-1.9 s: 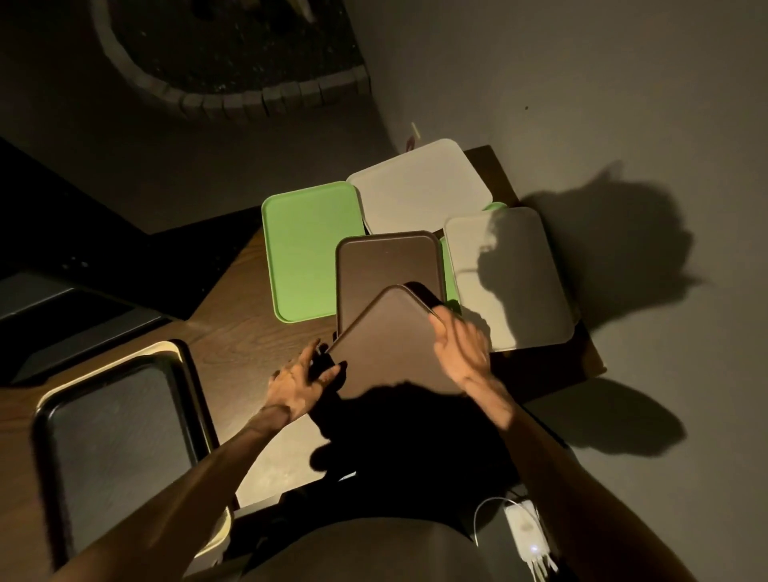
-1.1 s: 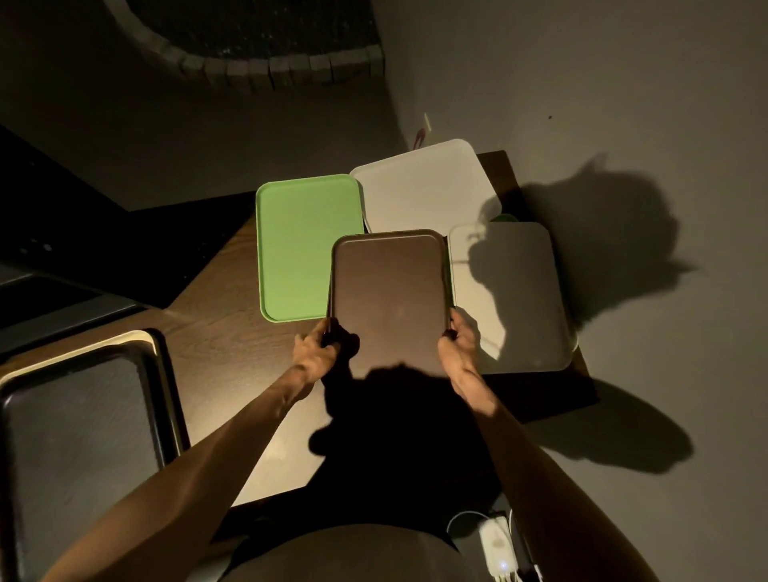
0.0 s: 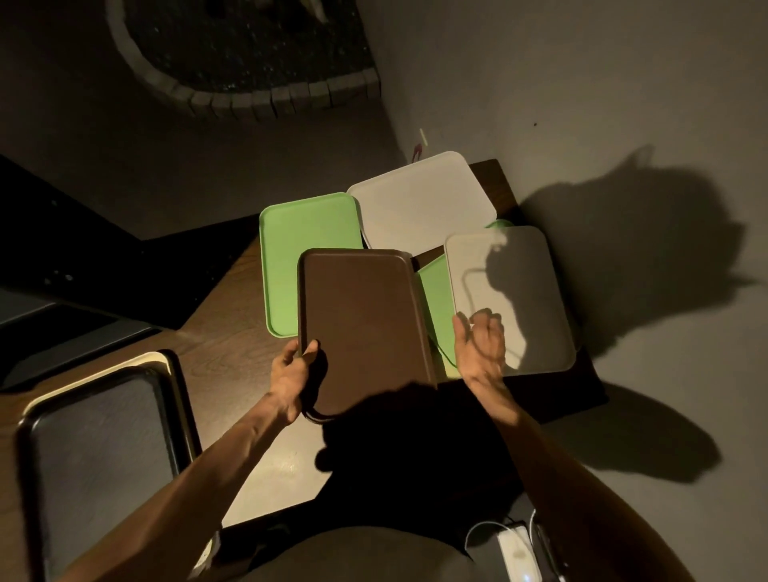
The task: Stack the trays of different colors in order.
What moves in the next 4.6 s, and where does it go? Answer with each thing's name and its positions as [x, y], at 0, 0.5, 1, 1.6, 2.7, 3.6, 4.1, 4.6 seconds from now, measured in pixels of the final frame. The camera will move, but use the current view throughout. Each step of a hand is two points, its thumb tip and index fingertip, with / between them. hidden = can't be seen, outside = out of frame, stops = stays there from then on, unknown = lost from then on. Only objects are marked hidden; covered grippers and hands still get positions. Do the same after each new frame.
brown tray: [366, 334] [344, 350] [306, 343] hidden hidden hidden hidden hidden
beige tray: [509, 301] [502, 294] [374, 336] [351, 347] [278, 393] [276, 397] stops
green tray: [306, 246] [306, 246] [306, 246] [306, 246] [306, 246] [306, 246] [307, 258] [328, 256]
left hand: [318, 344]/[312, 340] [304, 372]/[305, 364] [297, 354]/[310, 373] [313, 374]/[310, 379] [233, 423]/[230, 427] [228, 430]/[221, 433] stops
right hand: [455, 312]/[474, 324] [461, 337]/[467, 343] [330, 387]/[335, 381] [340, 377]/[340, 374] [323, 371]/[337, 365] [357, 325]/[350, 325] [374, 304]/[363, 304] [400, 284]/[400, 276]

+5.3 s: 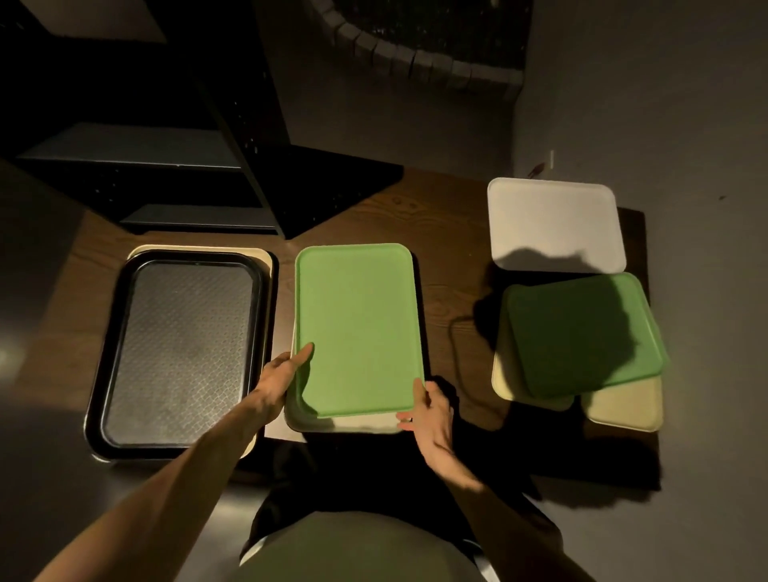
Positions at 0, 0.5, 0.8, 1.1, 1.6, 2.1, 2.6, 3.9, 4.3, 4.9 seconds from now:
green tray: [358, 329] [357, 343] [370, 341] [374, 341] [376, 343] [376, 343] [376, 343] hidden hidden hidden
green tray: [584, 334] [584, 334] [584, 334] [584, 334] [585, 336] [591, 336] [583, 330] [372, 344] stops
left hand: [314, 347]/[311, 359] [309, 353]/[303, 354] [317, 347]/[316, 344] [313, 348]/[311, 348] [314, 358]/[311, 332] [404, 375]/[407, 336] [397, 350]/[406, 323] [309, 352]/[307, 342] stops
right hand: [419, 387]/[416, 383] [407, 401]/[424, 433] [413, 403]/[426, 429] [411, 401]/[423, 429] [557, 374]/[547, 400] [560, 388]/[548, 398] [565, 394]/[566, 383] [428, 425]/[422, 433] [420, 416]/[427, 415] [426, 384]/[429, 389]

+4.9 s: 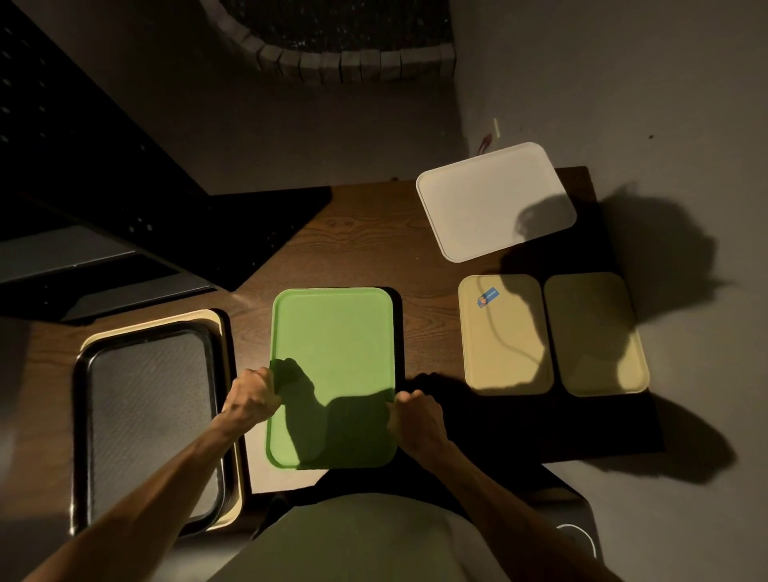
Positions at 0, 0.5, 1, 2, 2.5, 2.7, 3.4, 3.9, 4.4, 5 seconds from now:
white tray: [496, 202] [496, 202] [496, 202] [498, 198] [468, 191] [418, 215] [340, 298] [333, 378] [332, 379] [322, 383]
left hand: [274, 397]/[267, 390] [267, 402]/[264, 393] [273, 404]/[269, 396] [333, 352]/[343, 340] [370, 312]/[377, 307] [353, 248]/[366, 265] [292, 367]/[298, 339] [267, 409]/[266, 408] [267, 415]/[271, 408] [255, 427]/[270, 427]
right hand: [394, 404]/[400, 408] [384, 432]/[394, 427] [397, 396]/[402, 372] [454, 268]/[450, 257] [472, 225]/[467, 220] [450, 239]/[446, 237] [409, 327]/[407, 311] [391, 382]/[383, 365] [395, 395]/[400, 369] [384, 397]/[387, 364]

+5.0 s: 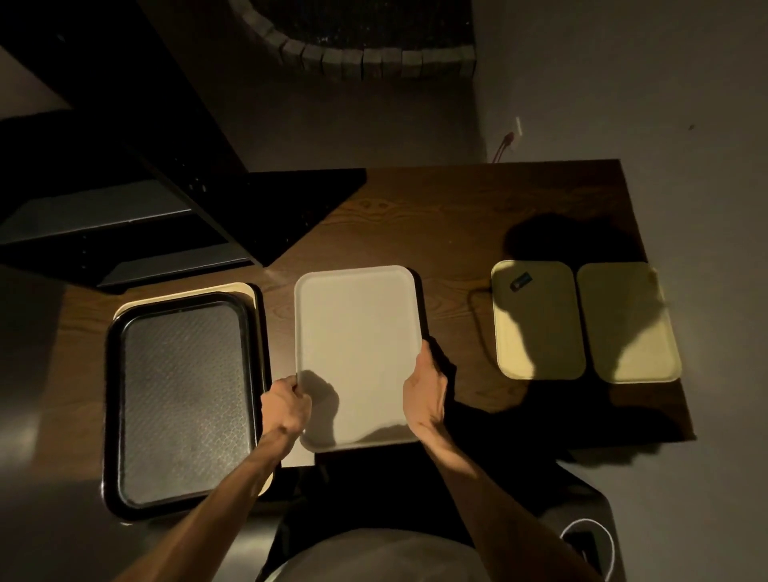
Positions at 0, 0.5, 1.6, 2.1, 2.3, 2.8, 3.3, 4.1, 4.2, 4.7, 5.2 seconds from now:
white tray: [359, 356] [360, 353] [190, 406] [164, 408] [164, 408] [169, 405] [170, 382] stops
left hand: [292, 397]/[306, 399] [311, 379]/[310, 375] [129, 397]/[108, 422] [97, 400]/[100, 422] [92, 410]/[103, 419] [92, 409]/[107, 419] [128, 373]/[125, 344] [409, 332]/[416, 320] [433, 338]/[443, 327] [492, 378]/[496, 373] [510, 362]/[504, 350]
right hand: [420, 374]/[423, 342] [419, 365]/[424, 345] [259, 369]/[278, 365] [221, 378]/[241, 376] [222, 383]/[228, 386] [227, 374]/[233, 383] [227, 352]/[248, 340] [505, 334]/[505, 329] [538, 345]/[540, 342] [588, 369]/[596, 372] [581, 359]/[582, 365]

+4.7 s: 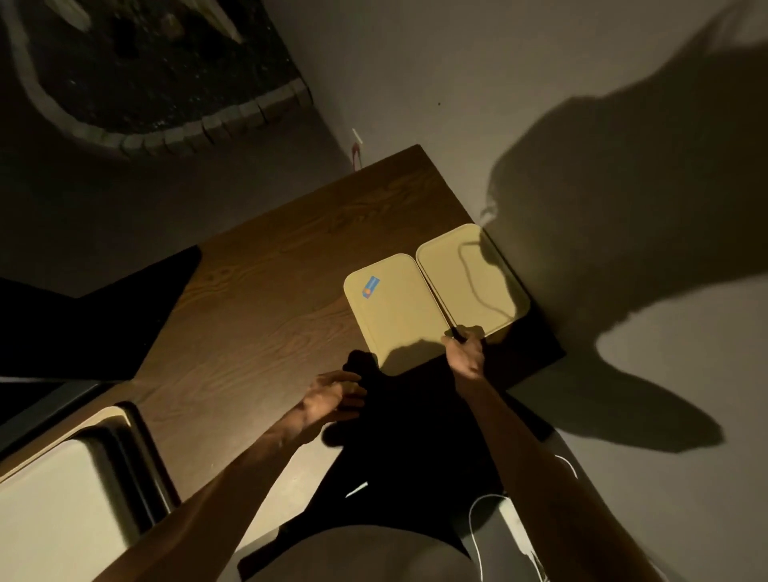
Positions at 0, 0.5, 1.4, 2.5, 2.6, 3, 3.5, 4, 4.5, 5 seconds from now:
small yellow tray with blue sticker: [397, 312] [397, 312] [337, 314] [334, 317] [332, 315] hidden hidden hidden hidden hidden
small plain yellow tray: [472, 281] [472, 281] [472, 281] [391, 315] [389, 317] [363, 324] [272, 354] [145, 481] [95, 546] [103, 552]
left hand: [354, 392]/[361, 384] [369, 369]/[368, 357] [347, 315]/[335, 305] [361, 328]/[370, 333] [364, 323]/[370, 328] [329, 338]/[326, 331] [201, 403]/[205, 390] [35, 519]/[46, 518] outside outside
right hand: [446, 339]/[460, 337] [439, 334]/[446, 336] [366, 339]/[370, 340] [381, 363]/[376, 356] [377, 363]/[377, 362] [380, 331]/[383, 327] [287, 327]/[297, 315] [126, 464]/[171, 432] [85, 533]/[108, 538] [95, 551]/[105, 562]

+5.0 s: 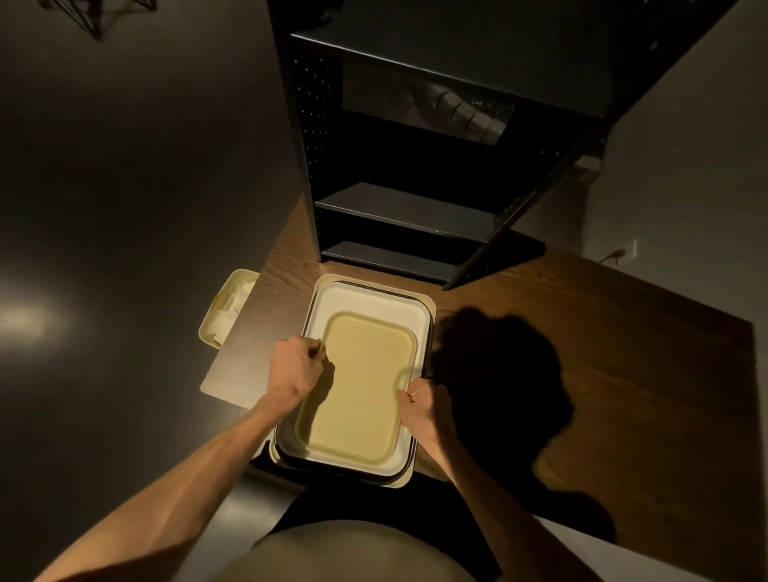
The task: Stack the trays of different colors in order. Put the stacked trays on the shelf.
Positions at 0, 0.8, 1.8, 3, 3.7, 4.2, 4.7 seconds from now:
white tray: [352, 379] [352, 379] [358, 376] [374, 361] [413, 306] [458, 168] [479, 111]
small plain yellow tray: [358, 386] [359, 383] [357, 378] [373, 371] [427, 344] [483, 176] [512, 95]
left hand: [322, 350]/[323, 354] [317, 340]/[318, 345] [326, 355]/[307, 370] [343, 346]/[335, 330] [352, 286]/[357, 263] [390, 123]/[388, 139] [377, 151]/[383, 160]
right hand: [399, 395]/[411, 412] [410, 380]/[418, 400] [393, 374]/[413, 372] [410, 354]/[419, 346] [512, 243]/[476, 253] [606, 139]/[539, 144] [632, 47]/[552, 88]

